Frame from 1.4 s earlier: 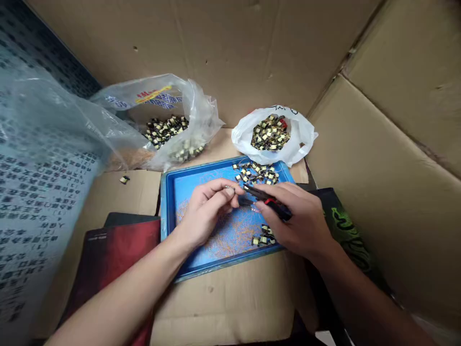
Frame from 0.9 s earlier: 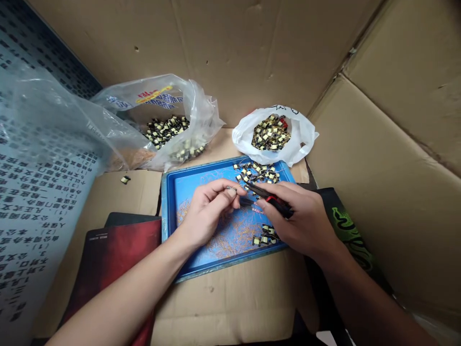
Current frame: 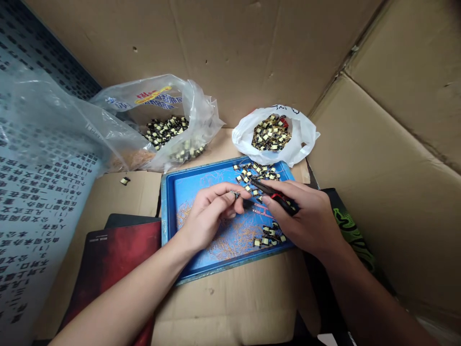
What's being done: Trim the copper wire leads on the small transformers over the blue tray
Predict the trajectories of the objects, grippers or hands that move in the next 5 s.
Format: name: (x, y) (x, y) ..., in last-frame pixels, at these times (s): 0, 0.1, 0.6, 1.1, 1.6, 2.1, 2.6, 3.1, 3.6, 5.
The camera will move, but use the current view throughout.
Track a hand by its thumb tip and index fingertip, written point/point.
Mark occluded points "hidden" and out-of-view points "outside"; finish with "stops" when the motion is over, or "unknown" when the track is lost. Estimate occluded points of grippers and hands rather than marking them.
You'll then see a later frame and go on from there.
red and black pliers: (274, 194) (274, 195) (270, 201) (272, 203) (271, 203) (271, 203) (272, 203) (272, 204) (281, 191) (287, 184)
small yellow and black transformer: (236, 195) (237, 195) (237, 196) (237, 197) (237, 198) (237, 197) (237, 196) (237, 197) (242, 208) (237, 188)
left hand: (238, 194)/(250, 197) (238, 195)/(250, 198) (239, 196)/(250, 201) (239, 197)/(251, 203) (240, 198)/(250, 204) (239, 197)/(251, 203) (240, 196)/(251, 203) (239, 197)/(250, 203) (246, 204)/(253, 216) (241, 192)/(248, 176)
right hand: (268, 198)/(261, 183) (266, 200)/(259, 185) (265, 207)/(256, 190) (266, 208)/(255, 192) (266, 210)/(256, 192) (265, 209)/(255, 191) (266, 210)/(257, 192) (266, 210)/(256, 193) (273, 193)/(269, 182) (264, 208)/(266, 206)

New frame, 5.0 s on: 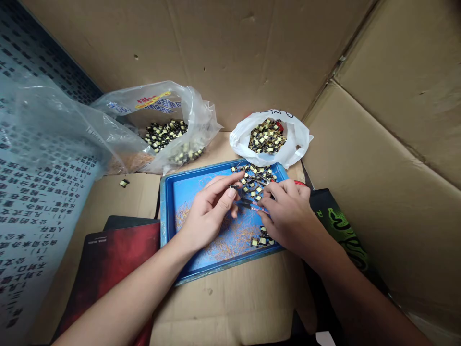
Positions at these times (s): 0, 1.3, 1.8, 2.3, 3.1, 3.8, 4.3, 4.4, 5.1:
pink thread snips: (255, 207) (262, 196) (256, 197) (255, 198) (253, 202) (261, 201) (262, 202) (262, 202) (261, 206)
small yellow and black transformer: (234, 188) (238, 192) (241, 195) (242, 196) (241, 199) (240, 197) (239, 195) (241, 197) (244, 200)
left hand: (238, 193)/(245, 177) (238, 192)/(248, 185) (240, 195)/(250, 186) (241, 195)/(250, 188) (241, 195)/(250, 195) (241, 192)/(250, 195) (237, 190)/(244, 191) (237, 191)/(245, 191) (243, 193)/(249, 196)
right hand: (261, 209)/(263, 207) (260, 203)/(258, 188) (257, 207)/(255, 194) (257, 208)/(254, 196) (261, 207)/(251, 199) (258, 207)/(256, 197) (258, 204)/(245, 196) (257, 204)/(247, 198) (253, 206)/(246, 202)

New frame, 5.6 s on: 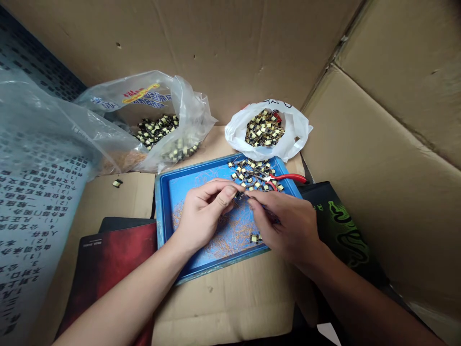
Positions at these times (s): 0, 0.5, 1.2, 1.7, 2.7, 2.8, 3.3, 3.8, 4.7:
small yellow and black transformer: hidden hidden hidden hidden hidden hidden hidden (236, 193) (234, 212)
left hand: (236, 188)/(243, 193) (239, 189)/(245, 193) (239, 193)/(249, 190) (247, 199)/(251, 189) (147, 124)/(75, 56) (188, 146)/(161, 99) (236, 187)/(221, 188) (238, 194)/(235, 199) (238, 203)/(238, 218)
right hand: (253, 202)/(245, 196) (250, 203)/(243, 199) (252, 202)/(245, 199) (253, 202)/(246, 200) (253, 200)/(243, 197) (255, 199)/(246, 197) (258, 201)/(242, 190) (251, 200)/(243, 182) (240, 218)/(241, 210)

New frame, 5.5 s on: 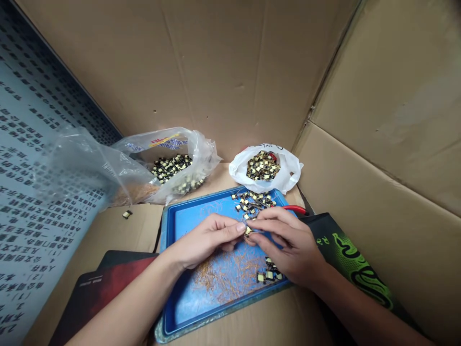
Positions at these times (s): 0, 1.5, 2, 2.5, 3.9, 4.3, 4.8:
pink thread snips: (272, 236) (289, 251) (292, 249) (284, 233) (277, 233) stops
small yellow and black transformer: (247, 231) (244, 224) (246, 227) (249, 236) (253, 242) (252, 239) (254, 242)
left hand: (245, 228)/(242, 250) (245, 223)/(249, 229) (246, 226)/(255, 233) (252, 234)/(251, 248) (258, 244)/(251, 259) stops
right hand: (257, 236)/(249, 225) (257, 251)/(263, 227) (267, 231)/(264, 230) (269, 234)/(255, 218) (257, 239)/(262, 244) (256, 237)/(260, 243) (257, 242)/(264, 246)

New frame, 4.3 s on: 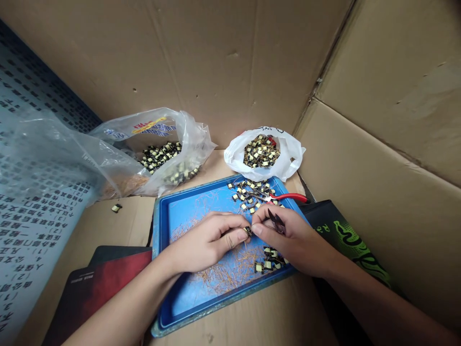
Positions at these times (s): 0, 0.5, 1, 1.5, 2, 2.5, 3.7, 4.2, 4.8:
red and black pliers: (277, 199) (277, 199) (277, 199) (277, 199) (279, 202) (280, 204) (261, 216) (266, 217) (267, 221)
pink thread snips: (276, 222) (276, 223) (275, 223) (261, 207) (242, 246) stops
small yellow and black transformer: (249, 231) (250, 234) (251, 235) (241, 218) (223, 202) (231, 206) (232, 207) (233, 213) (236, 219)
left hand: (254, 236)/(246, 249) (255, 238)/(247, 251) (256, 241)/(249, 253) (245, 220)/(248, 228) (223, 203)/(227, 214) (234, 209)/(236, 218) (235, 211)/(239, 216) (235, 218)/(238, 226) (239, 225)/(240, 236)
right hand: (253, 229)/(257, 235) (254, 234)/(261, 238) (253, 235)/(259, 239) (261, 216)/(249, 218) (269, 207)/(261, 192) (293, 195)/(284, 200) (260, 226)/(242, 210) (263, 221)/(247, 209) (262, 219)/(249, 214)

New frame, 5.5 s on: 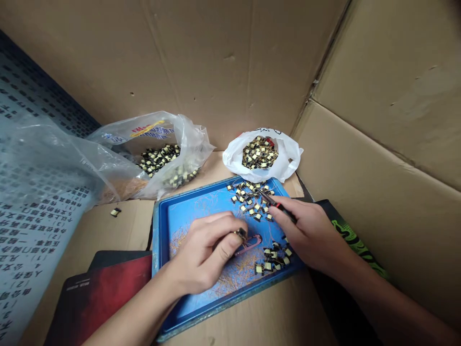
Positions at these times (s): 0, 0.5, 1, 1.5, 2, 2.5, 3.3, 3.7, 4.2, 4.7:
small yellow and black transformer: (241, 235) (242, 222) (253, 227) (254, 226) (256, 230) (254, 228) (246, 226) (235, 211) (231, 204) (226, 205)
left hand: (241, 233)/(241, 241) (243, 229)/(257, 224) (252, 235)/(254, 232) (253, 232)/(254, 232) (254, 232)/(251, 234) (257, 232)/(259, 246) (255, 238)/(248, 224) (246, 216)/(247, 211) (236, 204)/(240, 200) (229, 205)/(235, 205)
right hand: (268, 211)/(257, 208) (259, 231)/(251, 215) (255, 230)/(261, 231) (255, 230)/(266, 237) (255, 234)/(266, 240) (257, 235)/(260, 244) (255, 227)/(251, 228) (263, 221)/(268, 199) (276, 218)/(272, 209) (275, 214)/(269, 197)

